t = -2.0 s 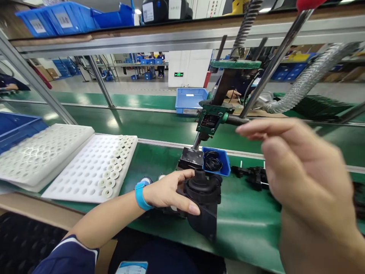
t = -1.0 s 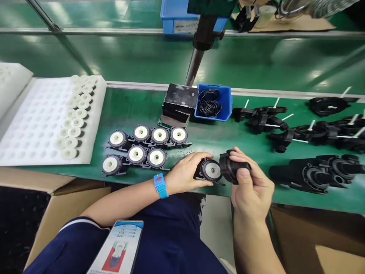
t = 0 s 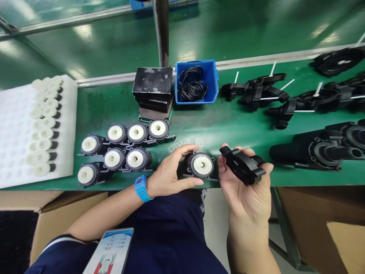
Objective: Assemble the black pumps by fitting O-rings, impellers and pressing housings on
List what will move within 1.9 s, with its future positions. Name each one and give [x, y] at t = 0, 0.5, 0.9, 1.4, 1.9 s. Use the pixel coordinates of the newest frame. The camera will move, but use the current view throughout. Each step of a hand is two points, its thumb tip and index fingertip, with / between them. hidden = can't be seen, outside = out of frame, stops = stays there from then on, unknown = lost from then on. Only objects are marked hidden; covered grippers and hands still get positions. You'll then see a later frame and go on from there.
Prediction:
black pump body with white impeller: [200, 165] [191, 164] [186, 165] stops
black pump housing cover: [244, 166] [215, 167] [198, 162] stops
left hand: [203, 186]/[197, 146] [203, 181]/[198, 146] [201, 180]/[198, 147] [199, 176]/[199, 149] [204, 181]/[199, 149]
right hand: [267, 162]/[246, 152] [210, 172]/[219, 158] [198, 168]/[194, 150] [195, 168]/[192, 153] [193, 168]/[195, 156]

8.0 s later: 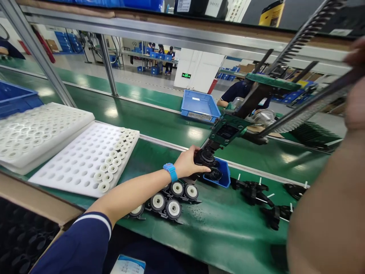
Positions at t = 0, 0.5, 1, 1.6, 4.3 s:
black pump body with white impeller: [202, 162] [221, 229] outside [216, 231] [211, 224]
black pump housing cover: [206, 155] [281, 256] outside outside [224, 221]
left hand: [212, 171]/[202, 151] [234, 257]/[223, 208] outside/[254, 254] [221, 242]/[215, 216] [219, 236]/[213, 210]

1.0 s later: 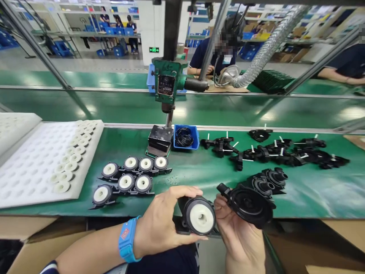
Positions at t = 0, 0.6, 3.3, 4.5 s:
black pump body with white impeller: [197, 215] [185, 188] [181, 185] [184, 188]
black pump housing cover: [250, 205] [260, 204] [189, 177] [187, 182]
left hand: [205, 238]/[195, 194] [191, 196]/[184, 177] [189, 192]/[183, 172] [189, 196]/[185, 176]
right hand: [243, 198]/[234, 190] [252, 199]/[251, 190] [190, 180]/[194, 171] [185, 189]/[186, 172]

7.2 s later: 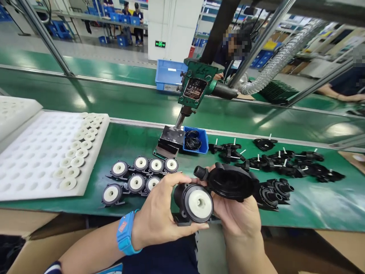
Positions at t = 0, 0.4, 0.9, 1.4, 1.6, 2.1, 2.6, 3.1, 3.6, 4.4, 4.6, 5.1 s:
black pump body with white impeller: [194, 202] [197, 208] [202, 212] [202, 211] [203, 210] [202, 206] [192, 206] [190, 202] [183, 197] [188, 207] [188, 207] [187, 204]
black pump housing cover: [217, 180] [231, 185] [233, 185] [233, 188] [233, 190] [240, 199] [222, 212] [205, 198] [195, 193] [191, 177] stops
left hand: [205, 227]/[188, 178] [206, 233]/[191, 183] [209, 238]/[196, 187] [208, 234]/[195, 185] [209, 234]/[196, 185] [214, 234]/[200, 184] [206, 228]/[198, 185] [204, 217]/[196, 179] [199, 214]/[190, 178] [191, 213]/[194, 174] [194, 213]/[195, 177] [193, 213]/[192, 175]

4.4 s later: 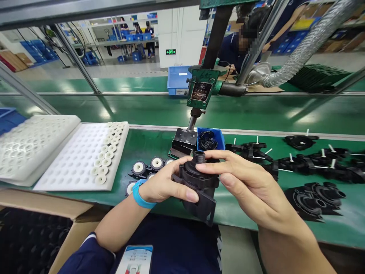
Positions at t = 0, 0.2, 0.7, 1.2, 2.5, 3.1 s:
black pump body with white impeller: [198, 198] [198, 198] [198, 195] [195, 194] [181, 193] [179, 186]
black pump housing cover: [200, 170] [200, 172] [200, 172] [199, 177] [195, 190] [192, 183]
left hand: [201, 202]/[205, 170] [203, 201]/[206, 172] [203, 202]/[203, 171] [202, 206]/[200, 171] [200, 214]/[190, 166] [196, 202]/[187, 158]
right hand: [219, 174]/[196, 165] [216, 180]/[199, 169] [214, 184]/[202, 173] [210, 184]/[201, 179] [200, 204]/[194, 178] [198, 194]/[192, 170]

